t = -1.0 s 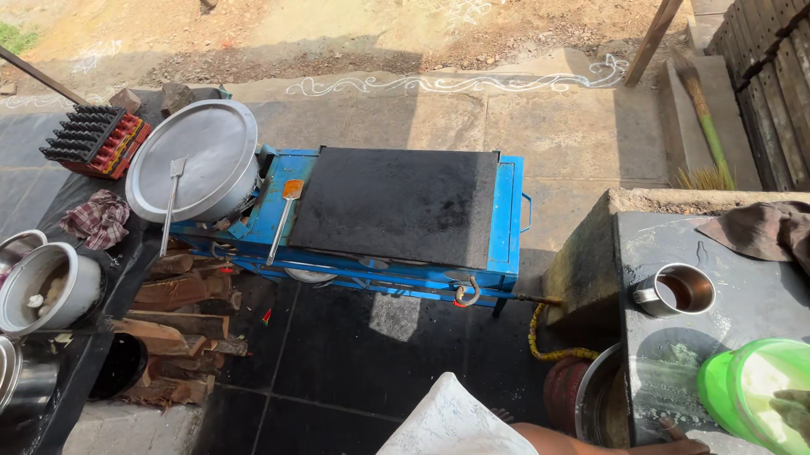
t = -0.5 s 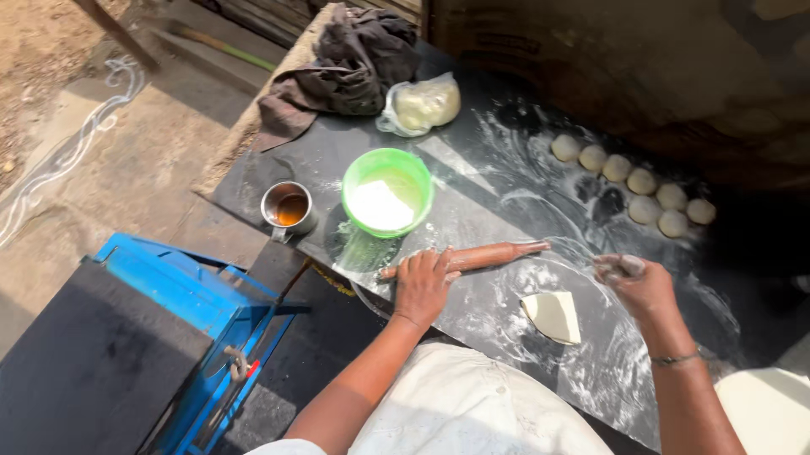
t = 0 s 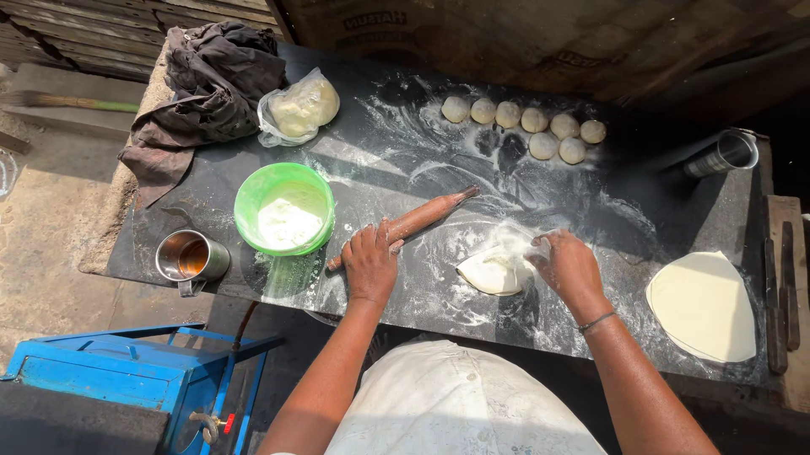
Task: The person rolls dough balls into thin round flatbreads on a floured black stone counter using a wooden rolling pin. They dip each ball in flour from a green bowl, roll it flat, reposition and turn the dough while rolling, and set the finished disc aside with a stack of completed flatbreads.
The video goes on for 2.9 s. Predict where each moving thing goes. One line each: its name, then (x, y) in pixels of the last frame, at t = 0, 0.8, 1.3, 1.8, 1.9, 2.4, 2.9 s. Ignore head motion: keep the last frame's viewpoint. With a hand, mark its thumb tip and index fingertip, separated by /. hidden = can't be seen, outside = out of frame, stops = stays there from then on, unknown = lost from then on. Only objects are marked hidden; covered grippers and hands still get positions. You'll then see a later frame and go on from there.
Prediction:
folded triangular dough piece: (494, 269) (533, 264) (520, 237) (516, 267) (515, 271) (511, 229) (503, 278)
right hand: (527, 256)/(538, 242) (529, 267)/(541, 251) (490, 260)/(514, 223) (516, 279)/(500, 252) (517, 282)/(504, 259) (526, 246)/(521, 232) (508, 296)/(519, 270)

